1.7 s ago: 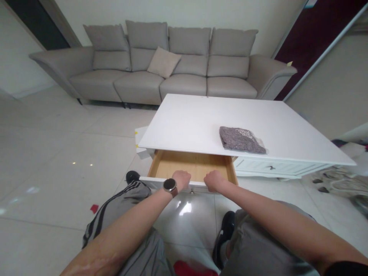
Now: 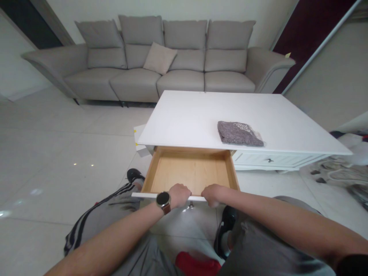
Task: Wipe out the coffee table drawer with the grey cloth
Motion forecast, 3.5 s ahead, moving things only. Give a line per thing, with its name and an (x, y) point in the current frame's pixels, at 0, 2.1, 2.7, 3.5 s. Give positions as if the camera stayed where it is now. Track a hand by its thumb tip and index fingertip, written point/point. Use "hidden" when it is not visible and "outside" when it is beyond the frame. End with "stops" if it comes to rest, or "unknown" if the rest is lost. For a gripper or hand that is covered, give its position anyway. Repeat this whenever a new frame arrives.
grey patterned cloth: (239, 134) (233, 138) (200, 172) (194, 165)
left hand: (186, 200)/(188, 199) (222, 148)/(224, 144) (191, 184)/(194, 175) (194, 177)/(198, 162)
right hand: (214, 206)/(208, 202) (206, 208)/(199, 204) (203, 206)/(197, 199) (203, 207)/(196, 201)

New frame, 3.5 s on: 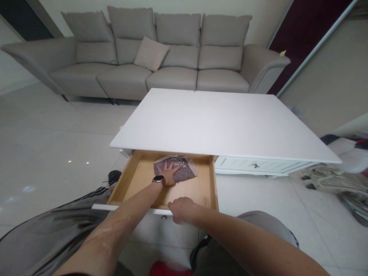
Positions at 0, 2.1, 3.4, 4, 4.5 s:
grey patterned cloth: (175, 169) (174, 162) (197, 169) (150, 164) (188, 166)
left hand: (175, 182)/(182, 166) (172, 157)/(165, 152) (201, 177)/(207, 169) (146, 173)/(149, 161) (196, 174)/(197, 162)

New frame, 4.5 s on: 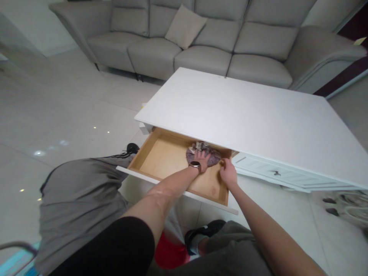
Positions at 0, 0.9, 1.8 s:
wooden drawer with white front: (182, 165) (189, 166) (188, 165)
grey patterned cloth: (202, 156) (164, 155) (163, 165)
left hand: (208, 165)/(212, 154) (159, 163)/(167, 155) (154, 169)/(163, 167)

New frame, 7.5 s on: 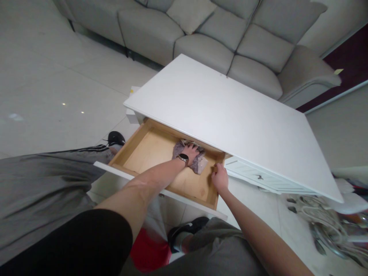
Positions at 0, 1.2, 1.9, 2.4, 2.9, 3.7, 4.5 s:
wooden drawer with white front: (171, 163) (180, 162) (177, 163) (175, 162) (171, 161) (170, 161) (174, 162)
grey patterned cloth: (190, 156) (157, 143) (155, 150) (179, 159) (200, 174) (205, 162) (175, 146)
left hand: (192, 162)/(198, 154) (157, 152)/(162, 141) (158, 161)/(164, 148) (179, 169)/(188, 158) (205, 183)/(215, 176) (214, 166)/(215, 162) (178, 151)/(182, 144)

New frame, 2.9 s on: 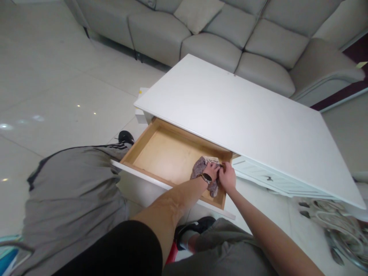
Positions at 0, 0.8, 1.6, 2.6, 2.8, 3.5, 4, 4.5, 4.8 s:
wooden drawer with white front: (178, 160) (177, 160) (181, 162) (187, 161) (186, 162) (180, 160) stops
grey patterned cloth: (206, 174) (212, 162) (182, 146) (163, 148) (163, 149) (182, 158) (207, 176) (205, 180) (192, 170)
left hand: (212, 183)/(222, 176) (220, 166)/(222, 162) (185, 151)/(188, 144) (161, 156)/(167, 146) (157, 159)/(166, 148) (182, 168)/(189, 157) (210, 187)/(222, 178) (201, 192)/(212, 191) (188, 177)/(195, 180)

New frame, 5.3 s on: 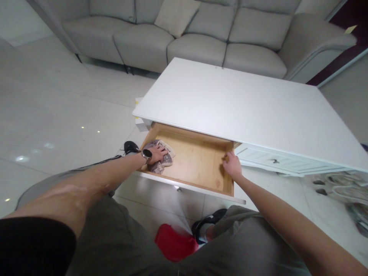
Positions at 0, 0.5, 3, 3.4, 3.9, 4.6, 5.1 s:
wooden drawer with white front: (187, 158) (188, 159) (185, 159) (184, 159) (180, 159) (182, 160) (188, 159)
grey patterned cloth: (159, 156) (159, 155) (171, 146) (173, 146) (213, 155) (212, 165) (168, 150)
left hand: (157, 161)/(160, 164) (157, 161)/(161, 163) (178, 152)/(176, 144) (182, 152)/(177, 142) (218, 165)/(221, 156) (217, 176)/(220, 167) (167, 159)/(174, 152)

